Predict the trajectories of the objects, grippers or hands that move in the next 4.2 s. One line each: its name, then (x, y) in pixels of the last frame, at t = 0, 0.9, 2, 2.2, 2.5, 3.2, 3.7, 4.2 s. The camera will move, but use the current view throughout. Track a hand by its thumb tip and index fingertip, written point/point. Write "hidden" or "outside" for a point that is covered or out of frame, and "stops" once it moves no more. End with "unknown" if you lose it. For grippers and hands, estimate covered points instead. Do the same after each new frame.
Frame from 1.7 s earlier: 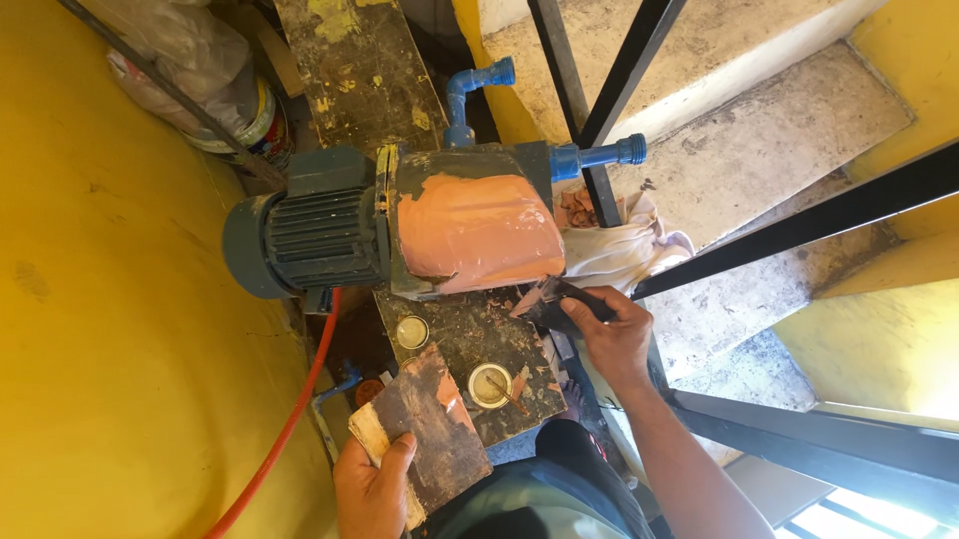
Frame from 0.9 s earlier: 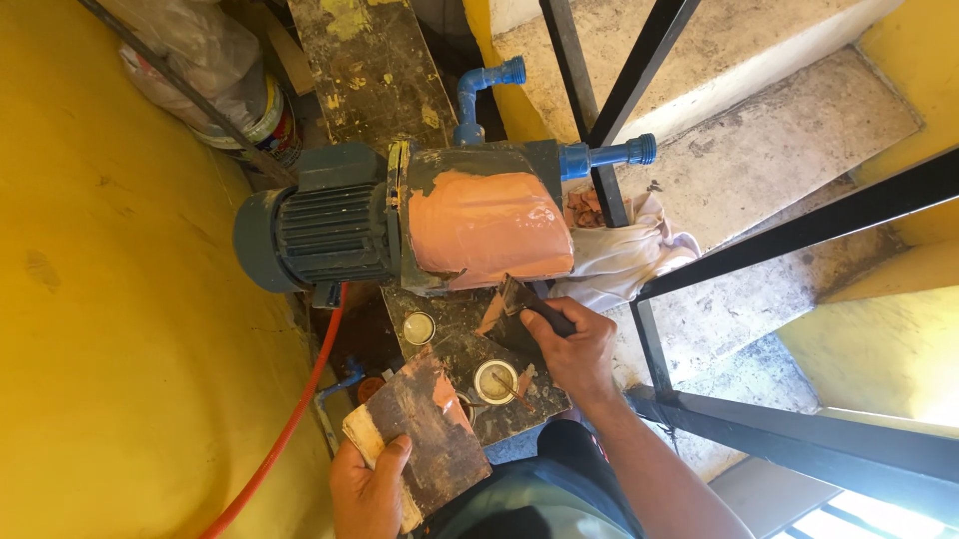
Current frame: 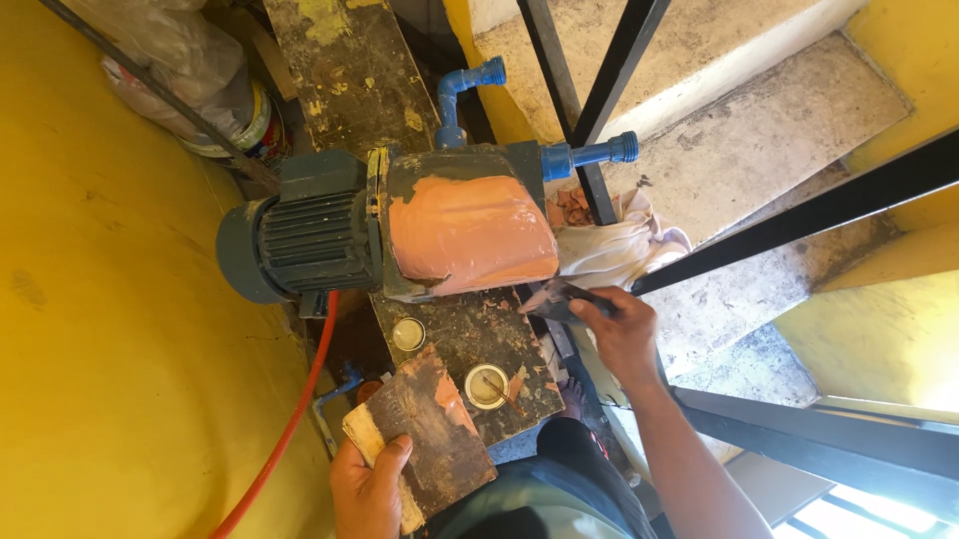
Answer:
black-handled putty scraper: (563, 302) (515, 327) (558, 320) (574, 324) (506, 317) (515, 323) (502, 316) (539, 310)
right hand: (572, 307)/(577, 300) (522, 325)/(530, 308) (570, 315)/(579, 304) (589, 317)/(598, 309) (504, 322)/(510, 309) (523, 322)/(532, 318) (504, 314)/(513, 306) (545, 310)/(555, 301)

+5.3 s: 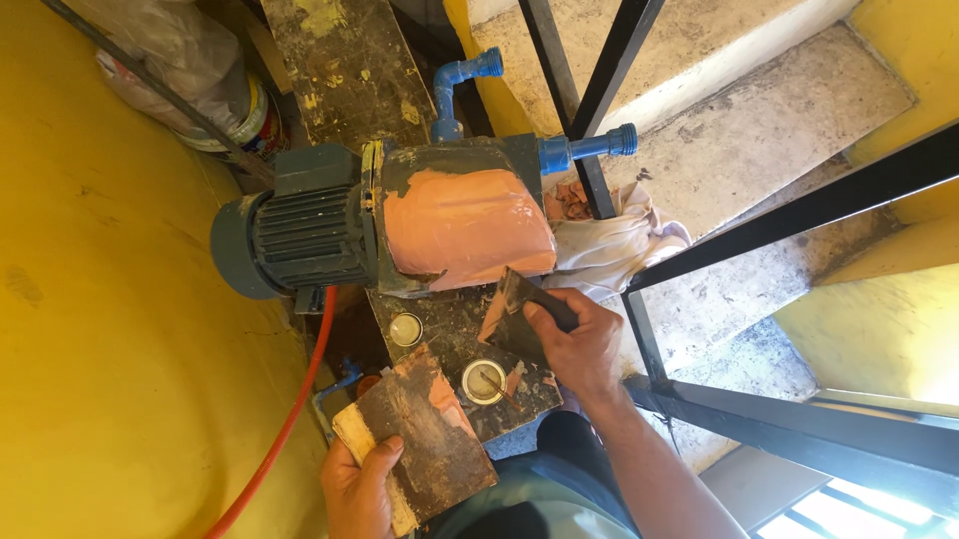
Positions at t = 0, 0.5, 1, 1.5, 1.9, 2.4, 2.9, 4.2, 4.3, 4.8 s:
wide scraper with wooden handle: (415, 439) (419, 439) (425, 441) (428, 445) (504, 462) (443, 474) (480, 419) (467, 377) (475, 378) (476, 371)
black-handled putty scraper: (524, 316) (563, 317) (544, 316) (589, 309) (575, 424) (566, 399) (514, 432) (558, 375) (559, 373) (548, 365)
left hand: (392, 445)/(384, 405) (397, 443)/(384, 398) (397, 445)/(393, 408) (395, 446)/(397, 419) (480, 449)/(503, 414) (402, 480)/(413, 424) (453, 408)/(482, 388) (467, 403)/(464, 366) (473, 407)/(473, 363) (460, 397)/(472, 367)
right hand: (531, 307)/(540, 298) (574, 307)/(582, 297) (547, 320)/(553, 307) (603, 313)/(609, 307) (568, 402)/(561, 386) (561, 395)/(563, 381) (524, 486)/(531, 472) (571, 378)/(576, 350) (570, 377)/(575, 346) (558, 366)/(559, 336)

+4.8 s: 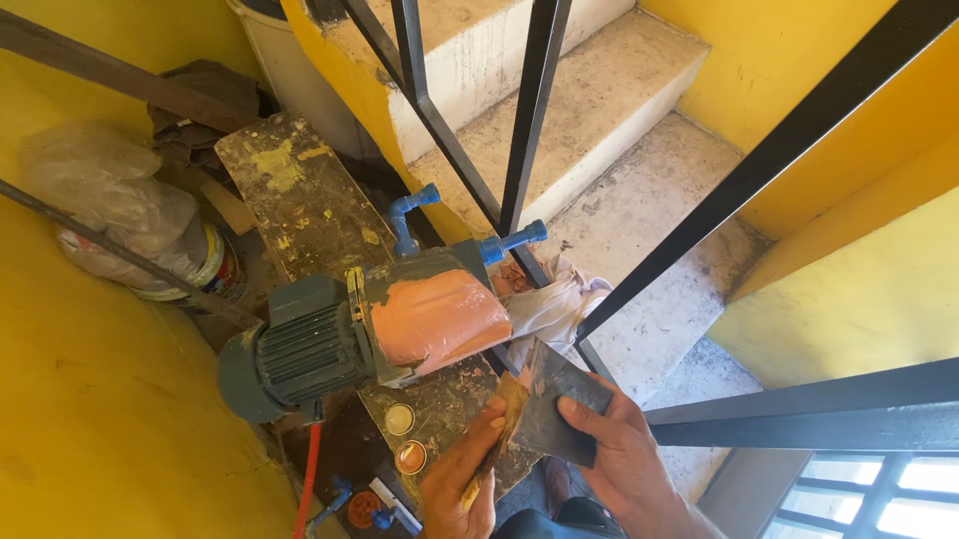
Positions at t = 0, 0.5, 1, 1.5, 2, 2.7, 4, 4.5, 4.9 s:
wide scraper with wooden handle: (501, 424) (468, 432) (491, 434) (504, 441) (483, 455) (553, 479) (484, 475) (494, 481) (488, 499)
black-handled putty scraper: (559, 404) (621, 388) (563, 470) (574, 415) (624, 366) (566, 388) (545, 427) (541, 420) (513, 347)
left hand: (491, 451)/(497, 420) (436, 446)/(436, 405) (476, 441)/(482, 404) (486, 450)/(487, 407) (459, 464)/(456, 424) (534, 476)/(543, 427) (478, 475)/(444, 440) (487, 480)/(455, 447) (482, 499)/(442, 462)
right hand: (568, 402)/(561, 378) (631, 396)/(647, 359) (571, 518)/(562, 503) (580, 463)/(568, 441) (632, 385)/(622, 349) (572, 360)/(559, 332) (566, 443)/(552, 437) (558, 436)/(543, 428) (522, 349)/(511, 331)

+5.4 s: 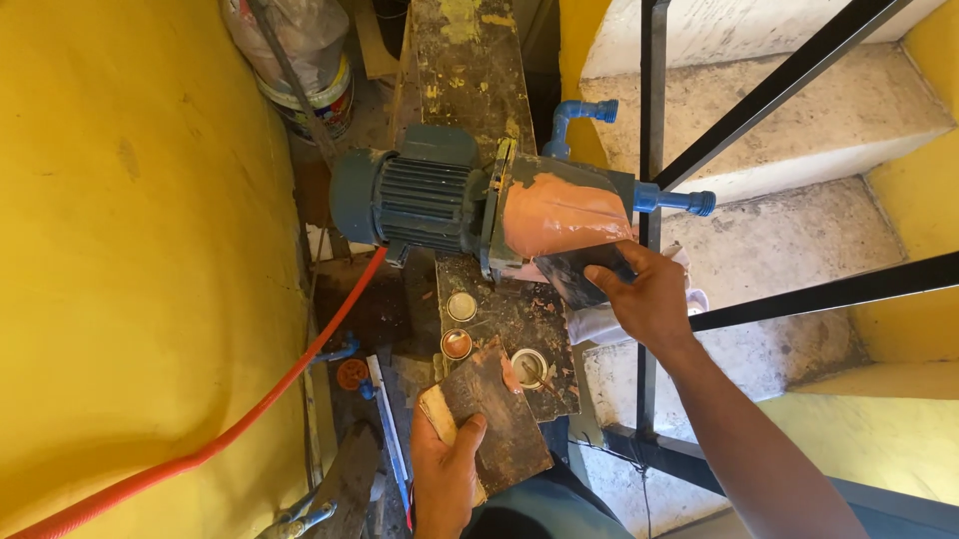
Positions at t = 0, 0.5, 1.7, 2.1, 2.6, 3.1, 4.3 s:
black-handled putty scraper: (586, 274) (595, 288) (580, 294) (580, 292) (575, 290) (568, 297) (561, 301)
right hand: (590, 270)/(596, 247) (600, 286)/(609, 269) (586, 287)/(587, 274) (586, 293)/(592, 280) (582, 289)/(590, 274) (578, 294)/(580, 281) (572, 300)/(572, 290)

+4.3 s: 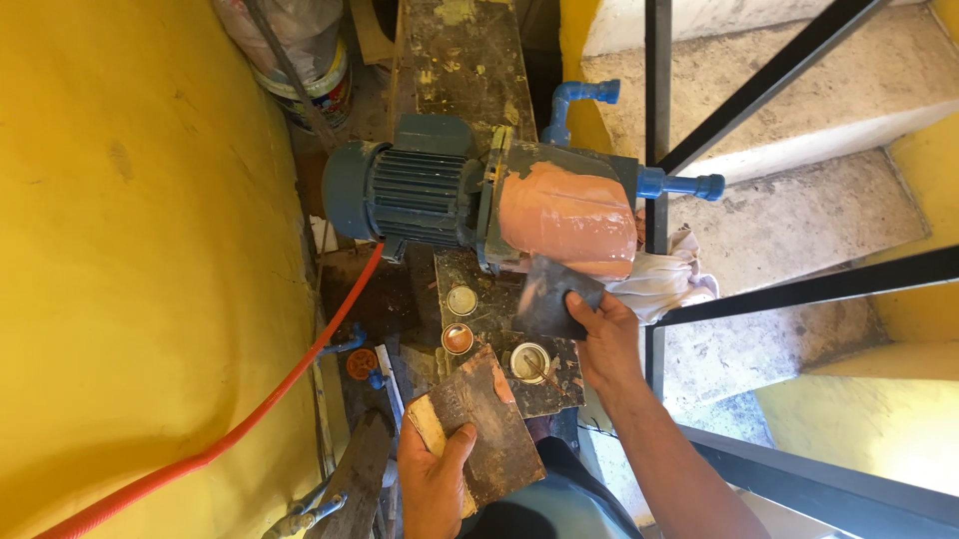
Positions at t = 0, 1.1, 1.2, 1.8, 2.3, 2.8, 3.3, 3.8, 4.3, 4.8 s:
black-handled putty scraper: (559, 299) (557, 262) (556, 260) (557, 227) (568, 259) (566, 245) (572, 229) (565, 233) (561, 255) (564, 232)
right hand: (570, 298)/(570, 287) (568, 271)/(566, 258) (567, 267)/(567, 255) (565, 231)/(573, 218) (574, 265)/(574, 251) (575, 251)/(574, 237) (580, 237)/(584, 220) (573, 239)/(575, 221) (569, 260)/(568, 247) (573, 237)/(576, 220)

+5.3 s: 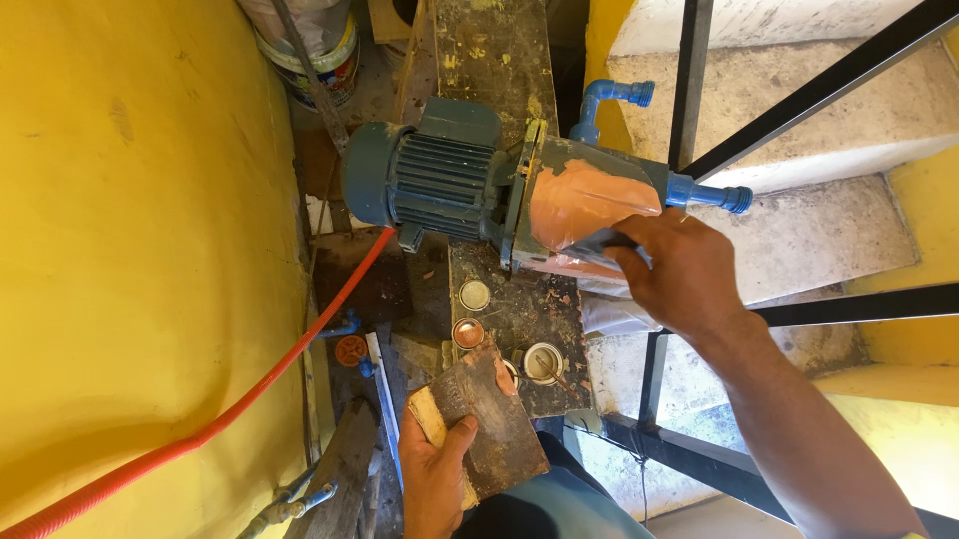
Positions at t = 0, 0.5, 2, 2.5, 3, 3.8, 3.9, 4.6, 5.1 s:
wide scraper with wooden handle: (478, 424) (480, 424) (544, 430) (592, 425) (602, 422) (597, 427) (598, 427) (588, 424) (590, 391)
black-handled putty scraper: (599, 246) (611, 243) (683, 421) (718, 454) (744, 403) (733, 401) (723, 410) (726, 410) (711, 417)
left hand: (469, 419)/(450, 385) (471, 420)/(450, 383) (533, 429)/(520, 385) (582, 424)/(556, 371) (591, 421)/(564, 373) (590, 428)/(568, 372) (593, 424)/(575, 373) (583, 423)/(565, 376) (579, 390)/(562, 345)
right hand: (610, 252)/(613, 236) (625, 247)/(627, 230) (696, 420)/(699, 411) (730, 501)/(723, 475) (745, 407)/(748, 388) (737, 409)/(741, 394) (725, 415)/(728, 400) (733, 420)/(738, 402) (709, 451)/(714, 436)

